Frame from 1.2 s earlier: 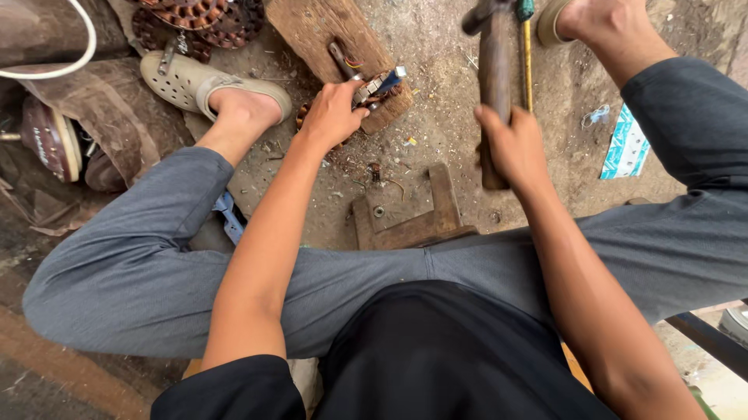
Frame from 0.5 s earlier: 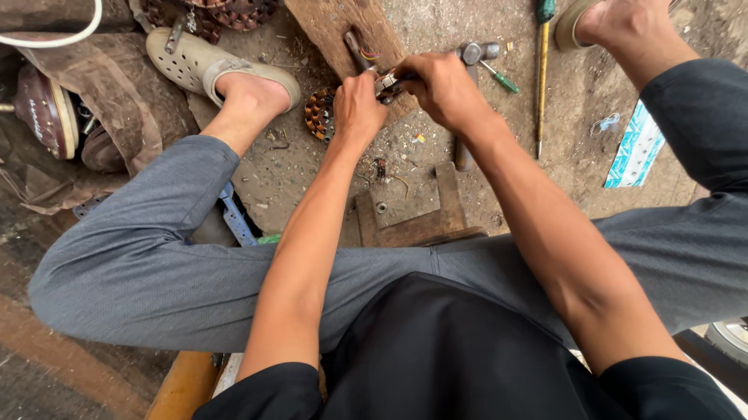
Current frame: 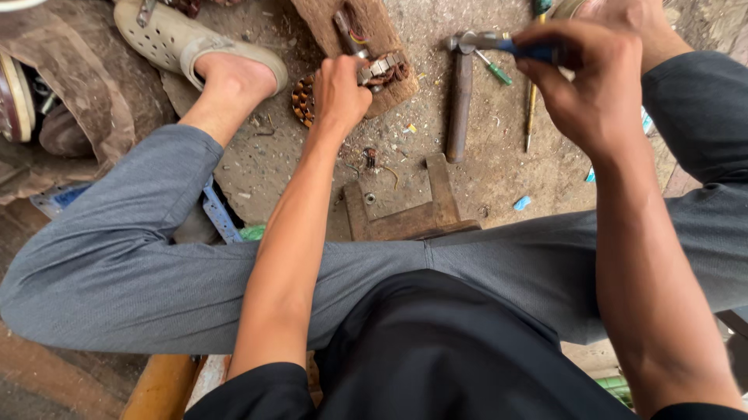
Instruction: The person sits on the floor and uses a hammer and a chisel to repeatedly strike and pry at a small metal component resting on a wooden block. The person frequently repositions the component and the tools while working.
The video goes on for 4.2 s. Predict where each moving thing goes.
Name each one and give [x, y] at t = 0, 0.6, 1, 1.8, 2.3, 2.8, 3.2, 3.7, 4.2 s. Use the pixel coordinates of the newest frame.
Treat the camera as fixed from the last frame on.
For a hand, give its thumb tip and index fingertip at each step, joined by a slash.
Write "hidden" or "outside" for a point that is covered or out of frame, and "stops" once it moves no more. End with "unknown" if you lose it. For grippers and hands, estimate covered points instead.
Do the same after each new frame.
ball-peen hammer: [460, 91] [460, 91] [460, 91] [460, 91] [460, 91] [460, 91] [460, 91] [488, 69] [428, 101]
blue-handled flat chisel: [514, 47] [424, 109] [424, 107] [423, 103] [416, 81] [396, 98] [383, 108] [392, 92] [407, 64]
metal stator with copper windings and shaft: [381, 70] [385, 75] [378, 62] [385, 71] [387, 67] [370, 57] [397, 69] [397, 66] [383, 54]
left hand: [359, 88]/[363, 59] [366, 88]/[375, 66] [368, 87]/[365, 54] [375, 91]/[373, 64] [381, 86]/[378, 58] [399, 73]/[398, 44] [389, 94]/[389, 68] [386, 95]/[390, 59] [398, 70]/[400, 43]
right hand: [523, 59]/[519, 45] [431, 123]/[413, 100] [437, 121]/[421, 102] [438, 120]/[428, 100] [438, 94]/[416, 80] [400, 96]/[390, 66] [456, 98]/[480, 100] [492, 70]/[491, 95] [482, 162]/[504, 141]

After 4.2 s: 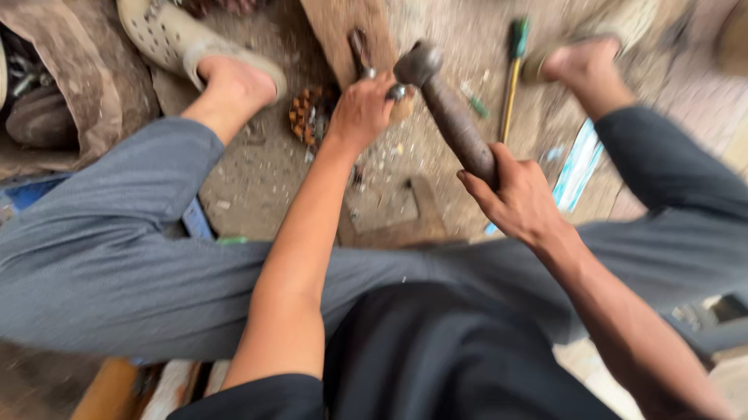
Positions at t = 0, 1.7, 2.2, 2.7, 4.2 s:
ball-peen hammer: [452, 114] [501, 132] [476, 140] [477, 154] [488, 140]
blue-handled flat chisel: [396, 92] [365, 82] [360, 69] [354, 57] hidden
left hand: [388, 97]/[392, 73] [365, 34]/[363, 48] [355, 47]/[357, 65] [374, 41]/[361, 58] unknown
right hand: [469, 183]/[488, 165] [488, 174]/[497, 180] [476, 165]/[490, 171] [476, 165]/[490, 170] [481, 181]/[498, 188]

